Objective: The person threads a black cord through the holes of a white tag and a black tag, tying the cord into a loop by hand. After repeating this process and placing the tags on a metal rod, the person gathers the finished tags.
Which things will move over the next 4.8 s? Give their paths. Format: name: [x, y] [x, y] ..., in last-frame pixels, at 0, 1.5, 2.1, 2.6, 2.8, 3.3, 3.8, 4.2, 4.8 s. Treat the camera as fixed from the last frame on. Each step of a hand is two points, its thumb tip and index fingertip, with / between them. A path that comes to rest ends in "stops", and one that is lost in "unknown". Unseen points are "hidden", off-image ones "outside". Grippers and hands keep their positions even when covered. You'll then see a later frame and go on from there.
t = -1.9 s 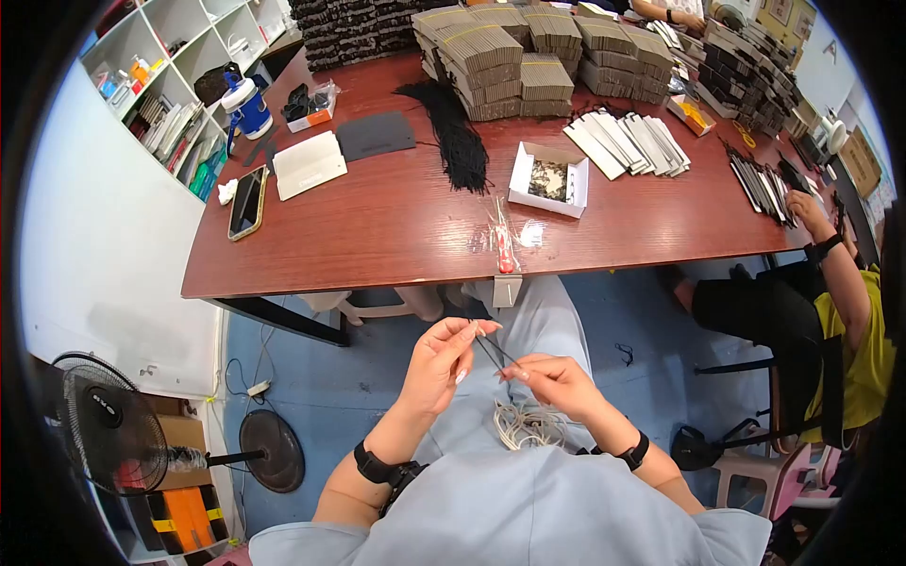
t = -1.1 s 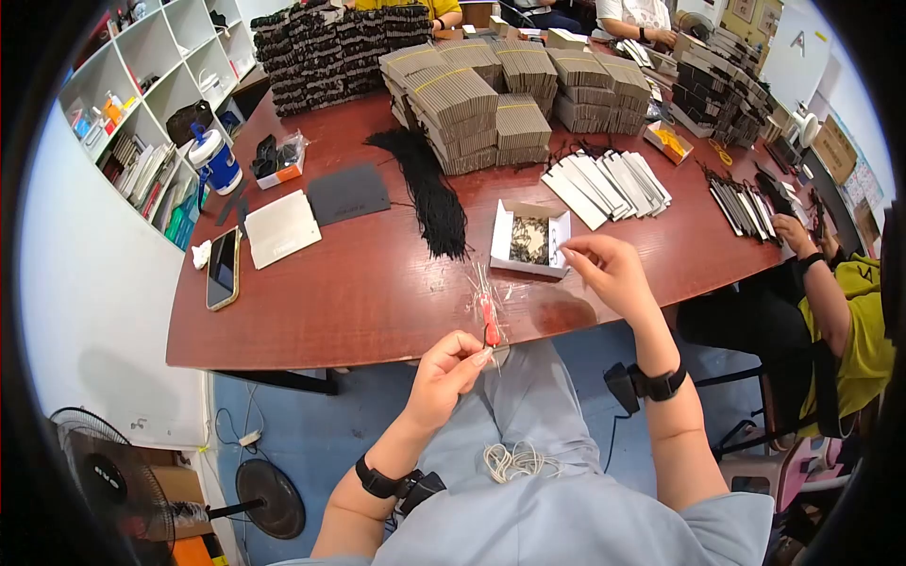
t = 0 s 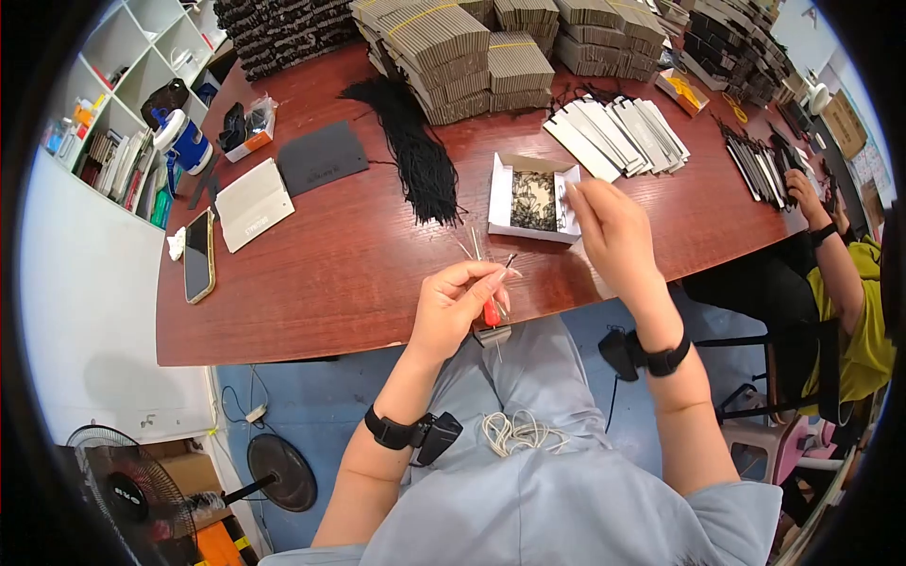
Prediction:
black cord: [507, 266] [503, 260] [496, 256] [493, 276] [490, 272] [495, 272] [503, 289] [504, 295] [503, 297]
small safety pin: [569, 185] [507, 257] [497, 254] [497, 280] [503, 273] [501, 273] hidden hidden hidden
left hand: [495, 276]/[509, 271] [496, 278]/[506, 273] [484, 269]/[498, 264] [473, 267]/[491, 266] [471, 271]/[493, 271] [479, 273]/[495, 284] [488, 281]/[497, 296] [497, 289]/[502, 303] [500, 289]/[507, 299]
right hand: [573, 195]/[580, 207] [519, 263]/[513, 255] [520, 281]/[505, 251] [506, 293]/[504, 271] [513, 276]/[506, 269] [513, 276]/[503, 270] [518, 295]/[514, 280] [523, 301]/[516, 289] [528, 291]/[521, 289]

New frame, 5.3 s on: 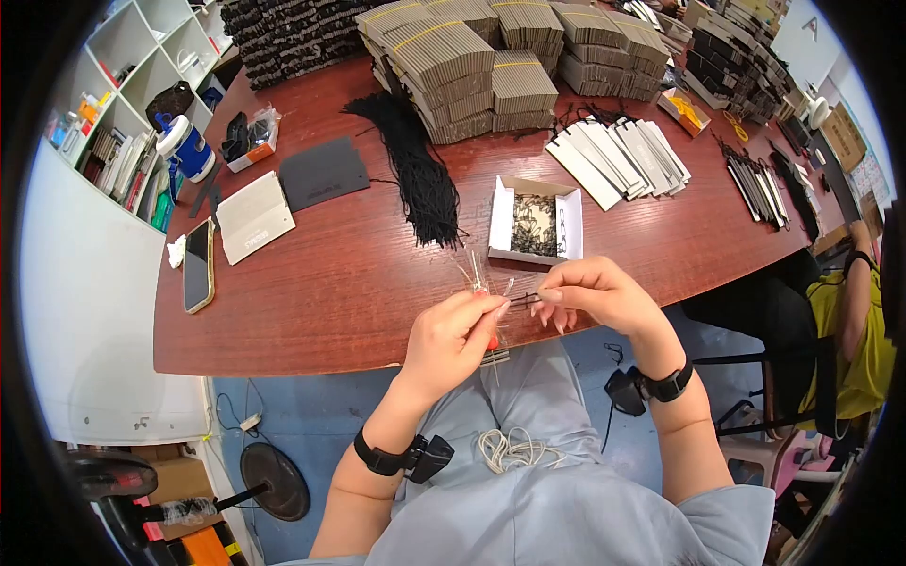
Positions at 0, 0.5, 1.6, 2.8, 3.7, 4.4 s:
black cord: [515, 300] [484, 320] [511, 316] [479, 306] [479, 314] [505, 313]
left hand: [497, 315]/[502, 297] [487, 330]/[491, 299] [509, 318]/[521, 307] [486, 309]/[492, 300] [493, 316]/[499, 308] [487, 316]/[504, 303]
right hand: [547, 293]/[540, 300] [526, 301]/[515, 299] [522, 300]/[518, 312] [507, 318]/[501, 292] [504, 305]/[506, 295] [528, 322]/[519, 297]

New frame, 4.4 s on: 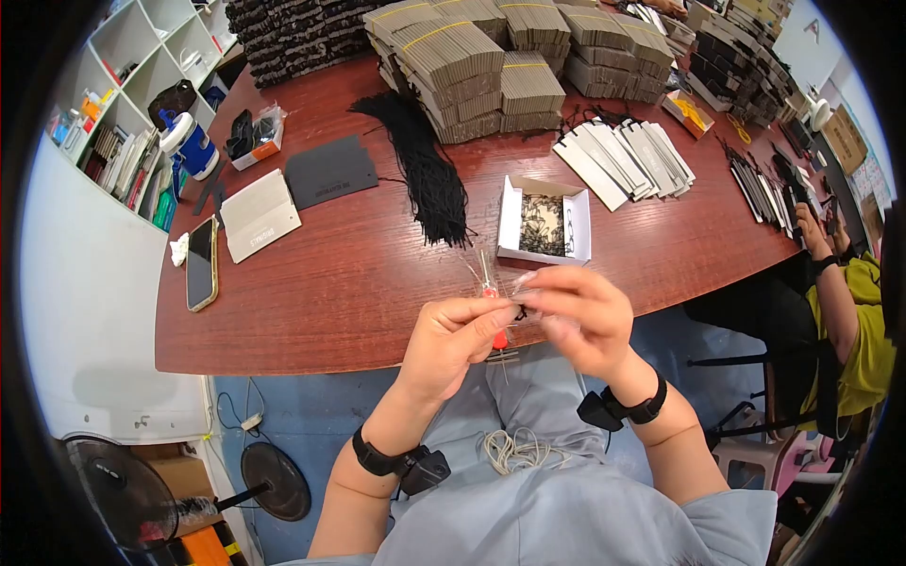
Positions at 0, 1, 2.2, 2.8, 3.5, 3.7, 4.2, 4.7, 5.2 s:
black cord: [518, 311] [525, 313] [525, 314] [507, 299] [509, 317] [513, 327] [501, 323] [496, 322] [468, 311]
small safety pin: hidden hidden hidden [527, 314] [538, 335] [540, 352] hidden hidden hidden
left hand: [500, 314]/[516, 302] [506, 318]/[523, 305] [502, 319]/[511, 300] [473, 291]/[479, 282] [472, 298]/[481, 294] [481, 298]/[486, 299] [482, 310]/[489, 311] [482, 315]/[488, 307] [447, 311]/[454, 314]
right hand: [541, 320]/[534, 295] [541, 327]/[546, 316] [541, 317]/[521, 313] [540, 317]/[528, 314] [555, 340]/[547, 334] [556, 358]/[549, 352] [548, 375]/[545, 336] [522, 363]/[524, 297] [538, 378]/[542, 370]

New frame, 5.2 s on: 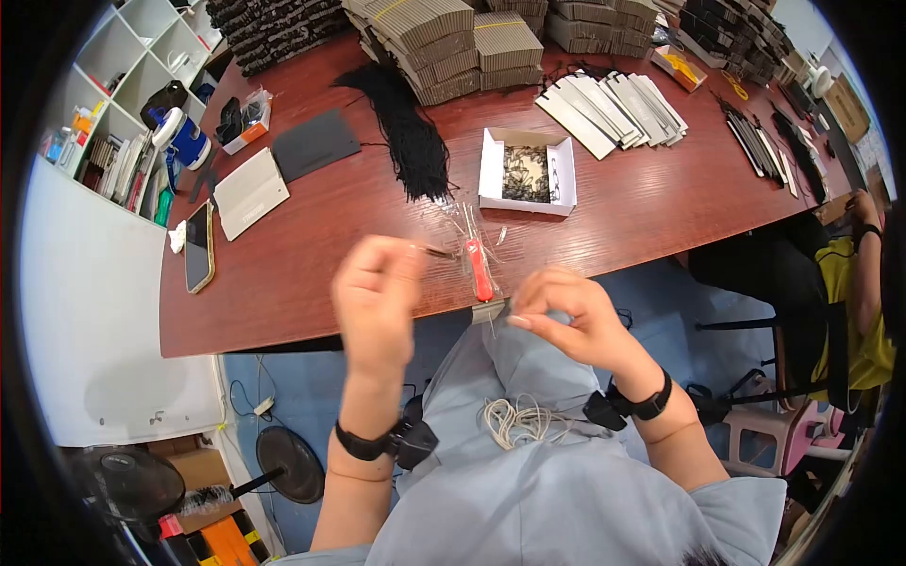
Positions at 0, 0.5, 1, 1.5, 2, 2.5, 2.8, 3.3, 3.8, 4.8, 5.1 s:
black cord: [437, 253] [490, 327] [527, 377] [515, 375] [514, 372] [509, 370] [504, 373] [501, 373] [502, 366] [499, 346] [498, 346]
light gray paper tag: [490, 313] [490, 313] [490, 313] [490, 313] [488, 314] [490, 314] [489, 317] [490, 317] [491, 319] [504, 363] [505, 362]
black paper tag: hidden hidden hidden hidden [488, 307] [487, 306] [487, 310] [483, 312] [489, 315] [506, 357] [506, 356]
left hand: [416, 254]/[424, 258] [534, 410]/[550, 391] [480, 342]/[458, 317] [482, 331]/[462, 312] [484, 329]/[462, 310] [482, 327]/[467, 314] [492, 330]/[480, 317] [489, 328]/[462, 310] [492, 327]/[486, 316] [488, 369]/[495, 356] [490, 369]/[495, 357]
right hand: [521, 326]/[524, 318] [510, 437]/[508, 354] [540, 387]/[541, 396] [528, 382]/[531, 392] [528, 381]/[530, 390] [522, 378]/[524, 387] [521, 381]/[520, 386] [515, 383]/[516, 389] [520, 377]/[517, 381] [508, 341]/[497, 341] [508, 341]/[497, 341]

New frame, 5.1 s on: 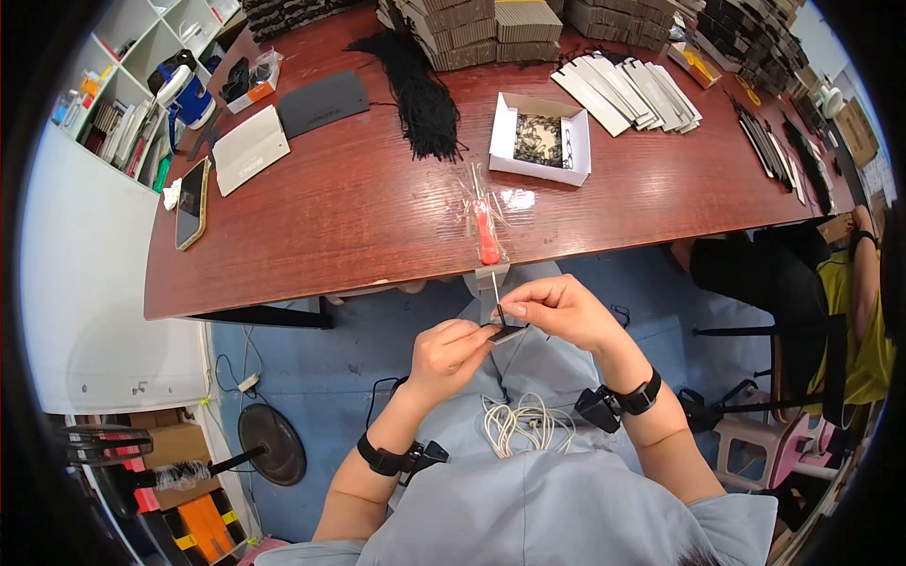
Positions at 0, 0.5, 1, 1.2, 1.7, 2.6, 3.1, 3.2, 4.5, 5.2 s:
black cord: [501, 316] [526, 309] [540, 309] [526, 327] [555, 350] [534, 202] hidden hidden hidden hidden
light gray paper tag: [507, 335] [499, 339] [505, 368] [505, 378] [489, 354] [445, 114] [649, 86] [651, 84] hidden hidden
left hand: [488, 344]/[496, 330] [486, 348]/[487, 338] [497, 364]/[508, 364] [502, 370]/[510, 369] [478, 362]/[474, 363] [375, 252]/[393, 217] [388, 267]/[388, 238] [388, 221]/[390, 199] [485, 316]/[498, 303] [485, 264]/[500, 305]
right hand: [513, 310]/[500, 311] [561, 282]/[550, 283] [565, 315]/[561, 253] [538, 360]/[523, 312] [633, 355]/[648, 362] [512, 189]/[505, 193] [638, 108]/[650, 94] [636, 137]/[646, 112] [532, 149]/[528, 125] [538, 175]/[534, 166]

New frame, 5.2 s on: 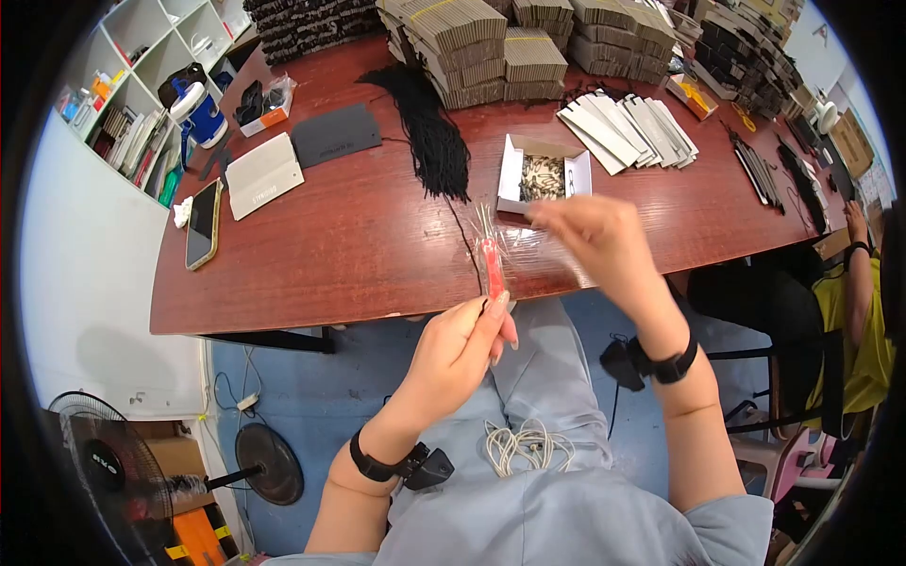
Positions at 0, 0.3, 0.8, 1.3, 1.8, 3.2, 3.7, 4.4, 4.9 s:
black cord: [467, 246] [472, 249] [472, 249] [469, 249] [463, 253] [472, 262] [456, 334] [466, 375] [449, 380]
black cord: hidden hidden hidden hidden hidden hidden [423, 231] [449, 285] [432, 278]
small safety pin: [528, 214] [509, 268] [508, 283] [505, 287] [511, 288] [504, 326] hidden hidden hidden
left hand: [496, 302]/[509, 339] [516, 302]/[510, 332] [508, 304]/[503, 336] [509, 317]/[520, 330] [501, 317]/[511, 332] [497, 356]/[503, 375] [461, 438]/[457, 468] [440, 313]/[460, 333] [426, 339]/[441, 369]
right hand: [546, 220]/[542, 211] [526, 278]/[523, 262] [531, 297]/[523, 274] [535, 310]/[521, 278] [538, 310]/[524, 266] [512, 328]/[516, 322] [472, 362]/[459, 378] [485, 426]/[484, 421] unknown

